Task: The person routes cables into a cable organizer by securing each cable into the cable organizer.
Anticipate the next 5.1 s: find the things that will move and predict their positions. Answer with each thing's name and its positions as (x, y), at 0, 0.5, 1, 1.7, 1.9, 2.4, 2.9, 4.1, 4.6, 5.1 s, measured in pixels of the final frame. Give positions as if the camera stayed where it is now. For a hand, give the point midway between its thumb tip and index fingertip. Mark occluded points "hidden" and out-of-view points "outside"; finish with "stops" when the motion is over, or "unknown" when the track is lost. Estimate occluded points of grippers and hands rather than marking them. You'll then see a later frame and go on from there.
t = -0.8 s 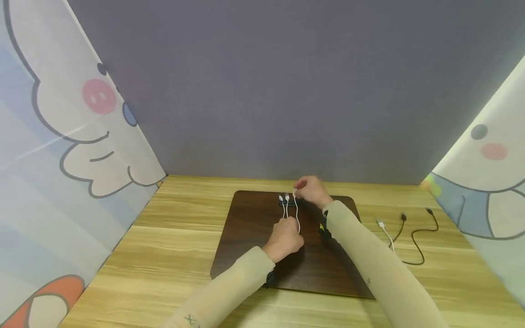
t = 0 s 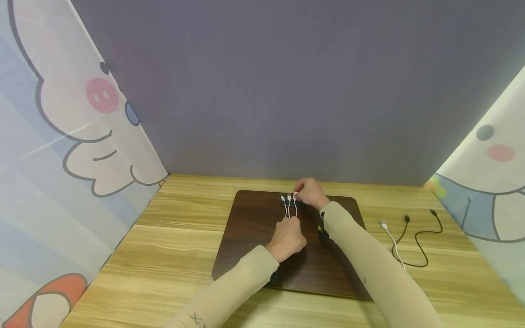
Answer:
white USB cable: (396, 249) (396, 249) (396, 249) (396, 249) (396, 249) (396, 249) (396, 249) (402, 258) (398, 257) (389, 257)
left hand: (300, 243) (301, 244) (303, 243) (299, 247) (301, 248) (298, 249) (298, 249) (298, 249) (300, 245) (313, 247)
right hand: (297, 196) (296, 197) (295, 195) (310, 199) (316, 201) (338, 201) (366, 204) (390, 230) (382, 227) (375, 221)

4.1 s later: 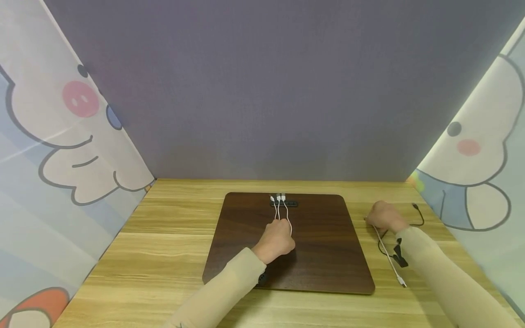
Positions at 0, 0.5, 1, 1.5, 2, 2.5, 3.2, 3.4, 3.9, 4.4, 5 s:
white USB cable: (386, 251) (382, 250) (372, 250) (364, 244) (355, 235) (340, 226) (321, 217) (316, 214) (310, 208) (306, 206) (300, 212)
left hand: (288, 248) (290, 244) (303, 246) (316, 245) (325, 248) (335, 251) (326, 240) (320, 236) (313, 234) (306, 230) (303, 240)
right hand: (376, 225) (369, 223) (362, 217) (355, 210) (345, 206) (335, 203) (322, 187) (319, 183) (313, 174) (307, 174) (297, 183)

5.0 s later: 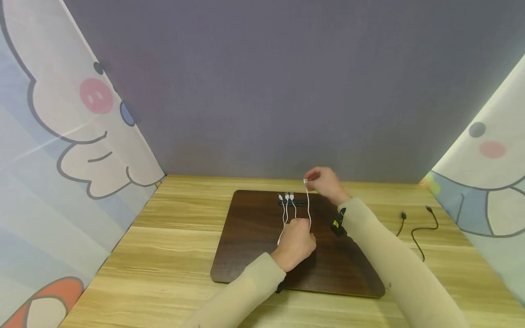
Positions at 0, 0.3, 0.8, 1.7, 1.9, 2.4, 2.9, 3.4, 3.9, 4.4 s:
white USB cable: (308, 212) (305, 215) (300, 218) stops
left hand: (310, 240) (307, 243) (305, 244) (305, 245) (305, 246) (304, 246) (305, 248) (305, 251) stops
right hand: (306, 182) (303, 187) (298, 193) (298, 196) (298, 196) (298, 197) (297, 196) (301, 193) (318, 201) (338, 208)

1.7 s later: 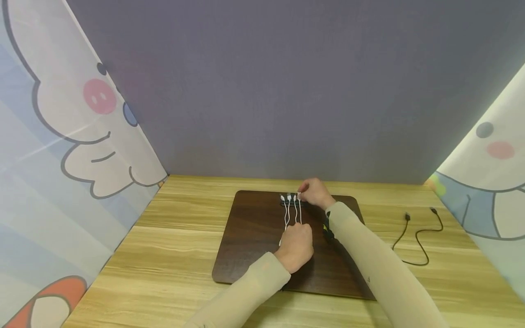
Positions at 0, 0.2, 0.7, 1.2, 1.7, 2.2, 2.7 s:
right hand: (300, 197) (300, 197) (300, 198) (300, 197) (304, 194) (320, 201) (341, 209)

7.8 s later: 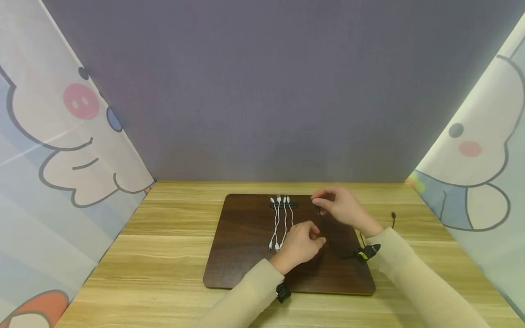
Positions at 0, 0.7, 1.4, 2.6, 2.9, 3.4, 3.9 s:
black USB cable: (343, 257) (336, 254) (327, 254) (320, 251) (320, 250) (320, 250) hidden
left hand: (324, 241) (320, 236) (306, 236) (299, 238) (299, 240) (300, 242) unknown
right hand: (314, 203) (304, 200) (302, 185) (294, 193) (292, 195) (293, 197) unknown

